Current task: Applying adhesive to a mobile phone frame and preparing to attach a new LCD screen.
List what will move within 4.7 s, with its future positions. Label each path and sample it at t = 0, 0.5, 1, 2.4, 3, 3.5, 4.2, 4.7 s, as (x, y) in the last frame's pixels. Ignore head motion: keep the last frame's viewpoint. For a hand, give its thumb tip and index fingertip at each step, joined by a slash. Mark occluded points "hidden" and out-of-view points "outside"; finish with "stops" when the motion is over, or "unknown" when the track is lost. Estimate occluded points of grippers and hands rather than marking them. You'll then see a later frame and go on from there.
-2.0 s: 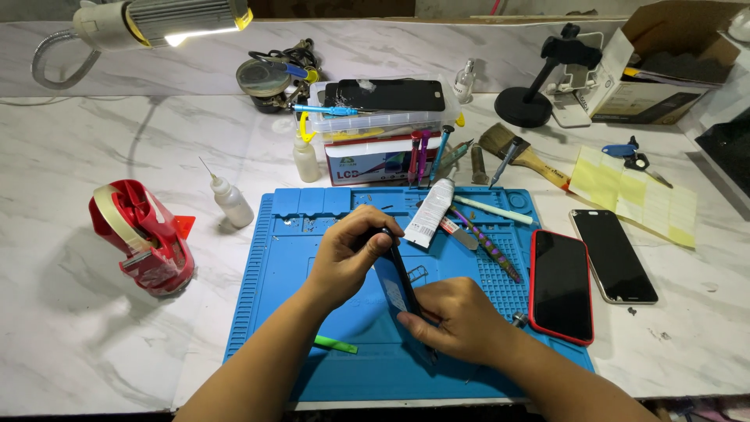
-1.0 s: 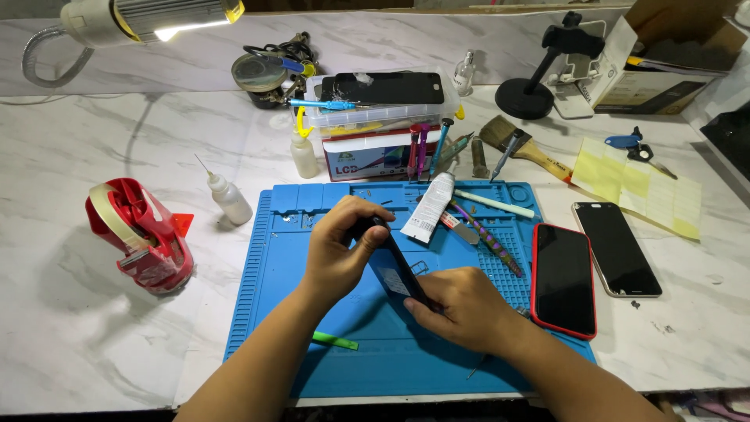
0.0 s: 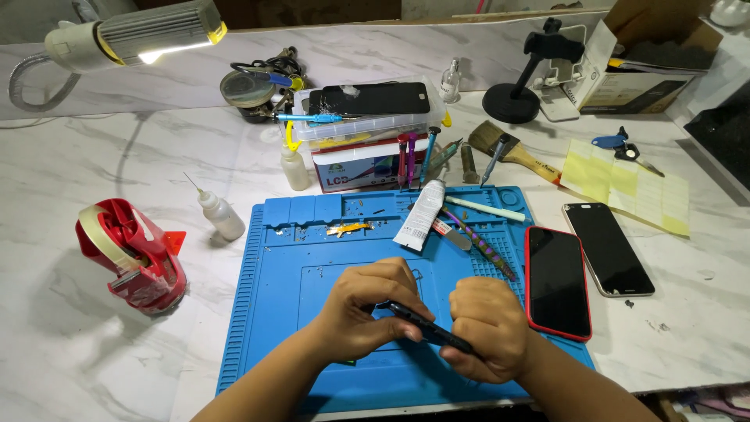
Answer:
dark blue smartphone: (427, 327) (446, 275) (433, 254) (422, 251) (410, 263) (410, 273) (439, 251) (440, 248)
left hand: (421, 335)/(430, 318) (427, 306)/(428, 263) (404, 255)/(403, 242) (386, 244)/(362, 208) (412, 265)/(395, 253) (422, 278)/(402, 266) (398, 260)/(375, 209) (398, 286)/(395, 277)
right hand: (445, 352)/(466, 345) (476, 289)/(482, 302) (445, 263)/(445, 241) (447, 257)/(445, 260) (424, 269)/(424, 260) (422, 282)/(428, 275) (435, 278)/(431, 214) (436, 291)/(435, 209)

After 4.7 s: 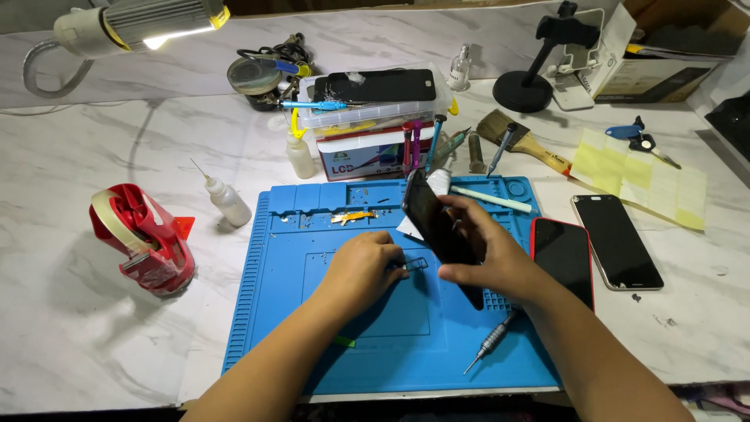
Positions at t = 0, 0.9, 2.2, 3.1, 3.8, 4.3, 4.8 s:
dark blue smartphone: (443, 237) (422, 329) stops
SIM card tray: (414, 265) (407, 251) (423, 246) (424, 245) (416, 254) (410, 257) (408, 262)
left hand: (401, 275)/(398, 265) (408, 251)/(407, 242) (419, 261)/(415, 252) (379, 250)/(383, 235) (367, 261)/(373, 258) (402, 249)/(404, 244) (405, 253)/(404, 235)
right hand: (438, 280)/(440, 198) (425, 271)/(427, 249) (421, 253)/(439, 225) (426, 245)/(428, 237) (417, 258)/(410, 234) (413, 266)/(410, 236) (412, 271)/(413, 231)

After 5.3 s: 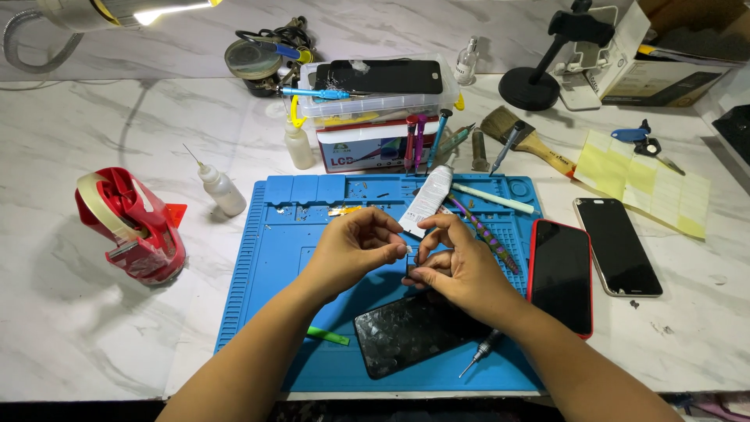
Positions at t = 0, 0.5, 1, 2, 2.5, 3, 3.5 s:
dark blue smartphone: (421, 331) (421, 331) (421, 331) (417, 335) (432, 248) (448, 239) (446, 244)
SIM card tray: (411, 261) (411, 266) (412, 258) (387, 227) (383, 222) (400, 229) (399, 227)
small white SIM card: (410, 250) (411, 258) (413, 251) (386, 216) (384, 216) (404, 226) (403, 228)
left hand: (404, 251)/(403, 232) (411, 259)/(407, 240) (411, 260)/(410, 245) (385, 226)/(383, 219) (379, 229)/(382, 215) (394, 237)/(396, 224) (392, 239)/(392, 224)
right hand: (413, 271)/(417, 227) (415, 273)/(414, 227) (417, 267)/(419, 221) (444, 366)/(394, 306) (432, 299)/(432, 209) (436, 269)/(448, 192) (431, 276)/(439, 196)

